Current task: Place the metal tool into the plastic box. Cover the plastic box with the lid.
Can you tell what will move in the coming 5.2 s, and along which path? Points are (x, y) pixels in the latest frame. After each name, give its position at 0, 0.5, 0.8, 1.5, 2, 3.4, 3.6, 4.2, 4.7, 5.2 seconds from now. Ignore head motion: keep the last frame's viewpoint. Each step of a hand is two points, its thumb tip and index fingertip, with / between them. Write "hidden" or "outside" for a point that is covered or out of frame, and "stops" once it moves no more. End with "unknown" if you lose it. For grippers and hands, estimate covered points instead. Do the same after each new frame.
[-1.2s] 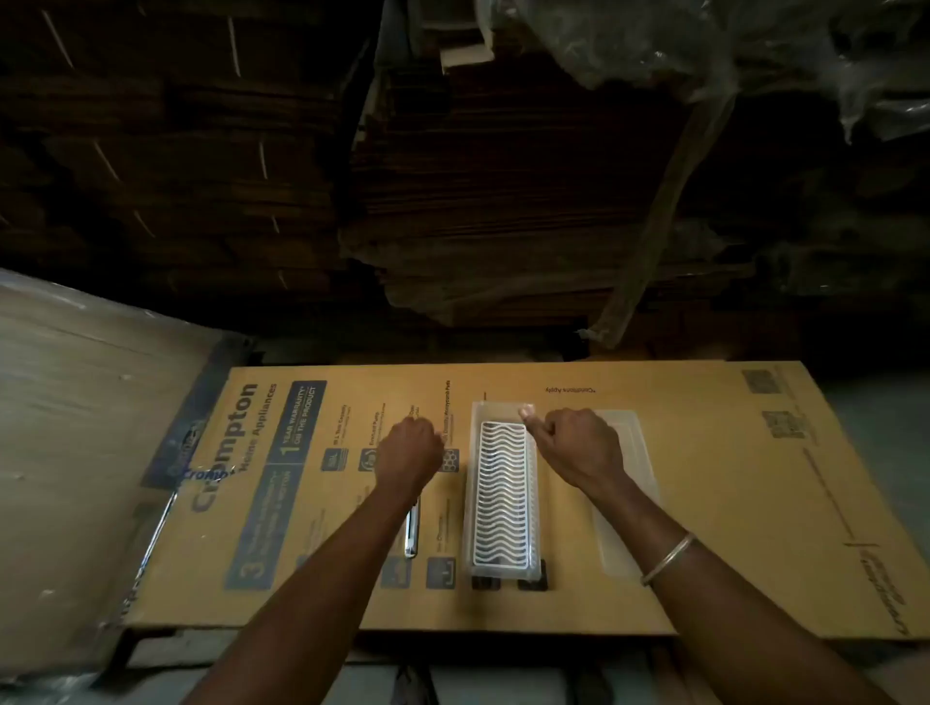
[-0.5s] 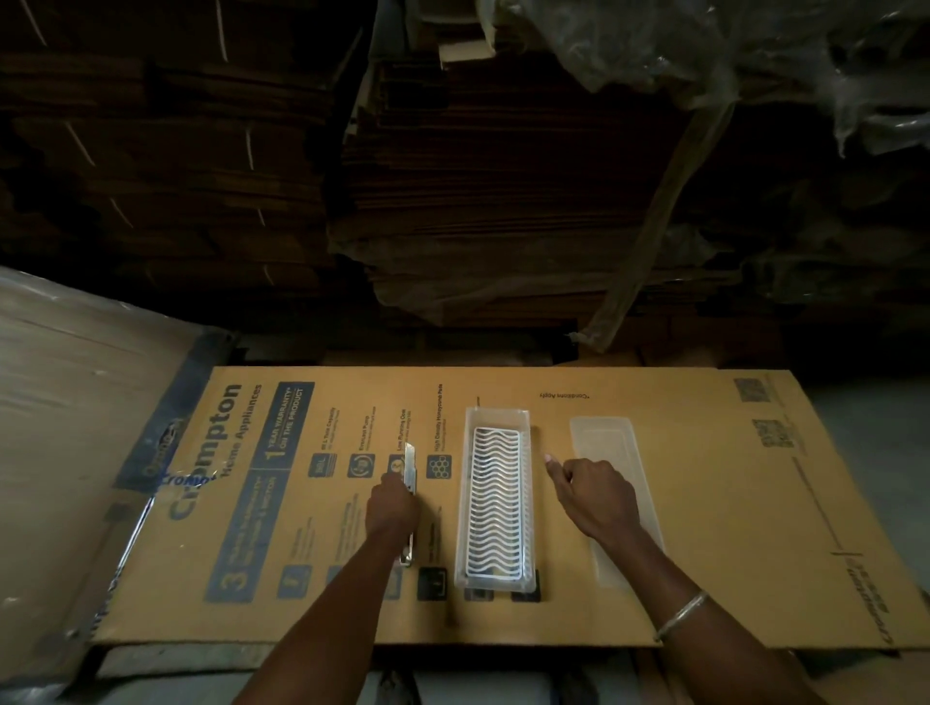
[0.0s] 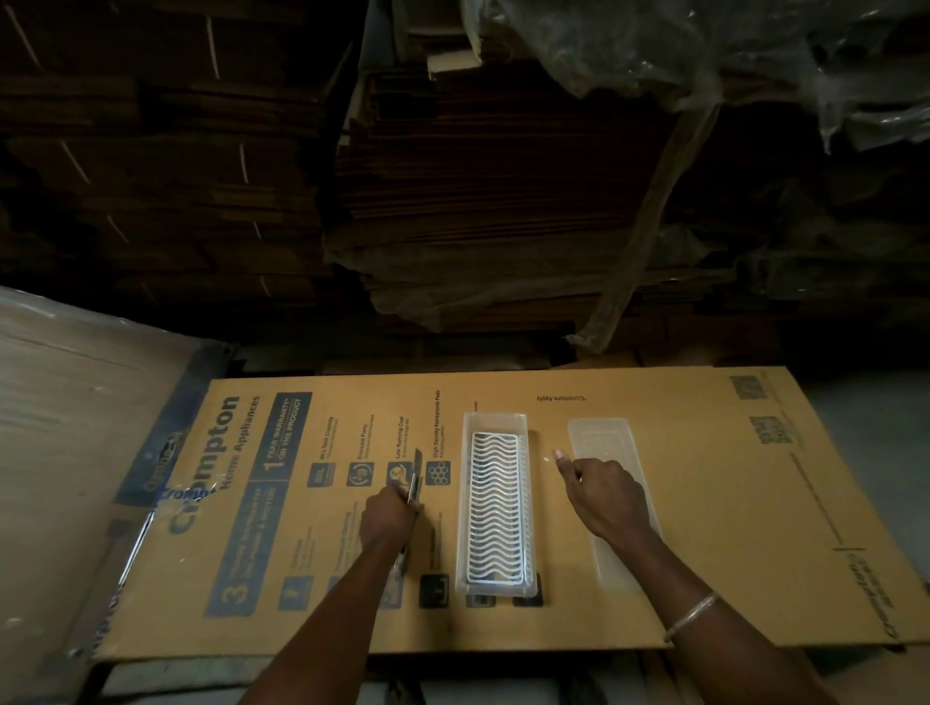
metal utility knife: (411, 506) (437, 485) (448, 478) (467, 472) (475, 484) (499, 496) (498, 499) stops
translucent plastic lid: (613, 501) (613, 501) (613, 501) (613, 501) (613, 501) (613, 501) (615, 498) (605, 486) (517, 481) (502, 505)
left hand: (418, 504)/(409, 504) (437, 479)/(437, 473) (447, 479)/(444, 463) (469, 494)/(468, 461) (474, 478)/(478, 475) (488, 481)/(490, 474) (480, 480)/(491, 473) (467, 491)/(458, 489) (470, 495)/(466, 501) (455, 525)/(468, 511)
right hand: (558, 454)/(578, 489) (567, 453)/(586, 489) (564, 446)/(579, 478) (564, 443)/(579, 474) (571, 445)/(586, 478) (597, 501)/(629, 489) (580, 511)/(627, 482) (566, 495)/(614, 456) (476, 491)/(527, 438) (460, 516)/(513, 461)

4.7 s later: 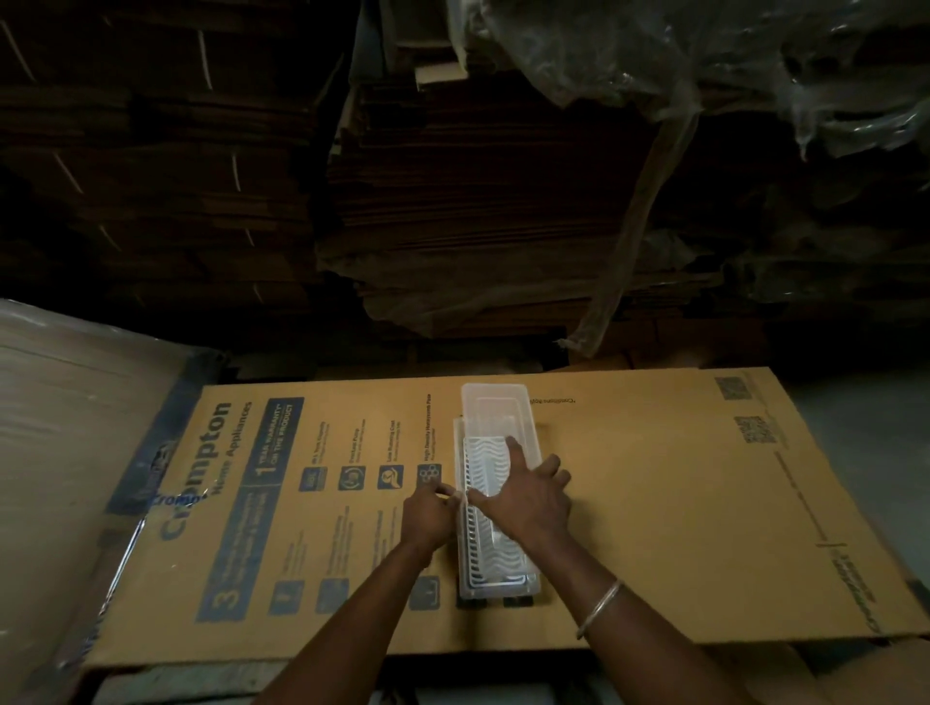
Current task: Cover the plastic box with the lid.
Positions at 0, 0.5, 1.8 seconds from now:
translucent plastic lid: (503, 478) (490, 502) (492, 504)
left hand: (459, 495)/(456, 502) (445, 525)/(457, 511) (469, 587)/(454, 557)
right hand: (465, 490)/(514, 437) (449, 516)/(501, 460) (491, 489)/(503, 411)

